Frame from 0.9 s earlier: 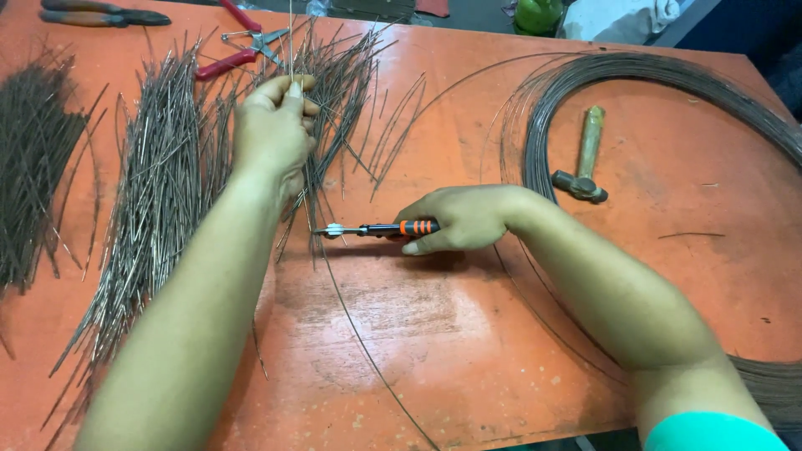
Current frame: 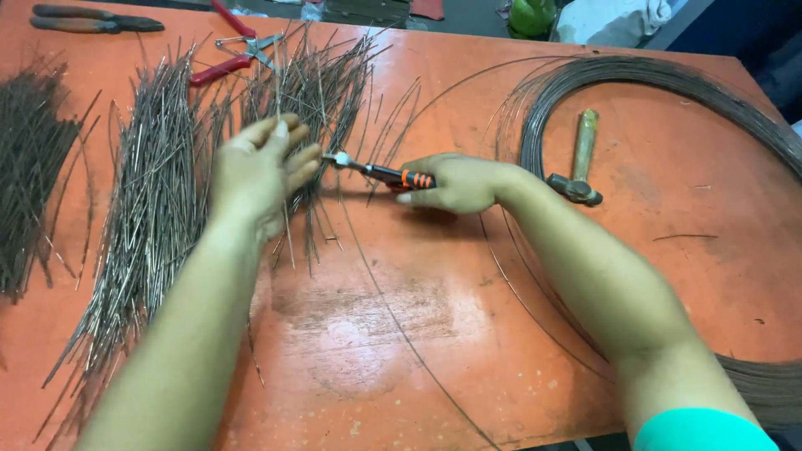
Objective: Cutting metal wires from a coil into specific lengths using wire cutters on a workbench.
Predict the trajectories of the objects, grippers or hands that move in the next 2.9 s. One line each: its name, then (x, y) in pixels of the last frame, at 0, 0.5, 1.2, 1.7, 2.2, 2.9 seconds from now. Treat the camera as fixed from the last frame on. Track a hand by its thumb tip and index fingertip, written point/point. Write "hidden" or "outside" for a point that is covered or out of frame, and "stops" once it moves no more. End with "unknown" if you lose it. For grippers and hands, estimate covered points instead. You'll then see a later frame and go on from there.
orange and black wire cutters: (386, 174) (389, 138) (384, 147) (380, 153) (382, 154) (406, 219)
long wire strand of the coil: (393, 319) (393, 319) (378, 301) (375, 311) (366, 327) (415, 308)
short straight wire piece: (283, 169) (344, 225) (336, 232) (330, 238) (328, 236) (282, 161)
left hand: (279, 128)/(289, 116) (347, 199)/(361, 195) (335, 207)/(352, 204) (328, 214)/(351, 211) (323, 211)/(348, 212) (266, 130)/(285, 126)
right hand: (403, 201)/(395, 186) (407, 166)/(408, 165) (401, 179)/(401, 173) (398, 179)/(395, 174) (398, 189)/(416, 185) (434, 239)/(423, 229)

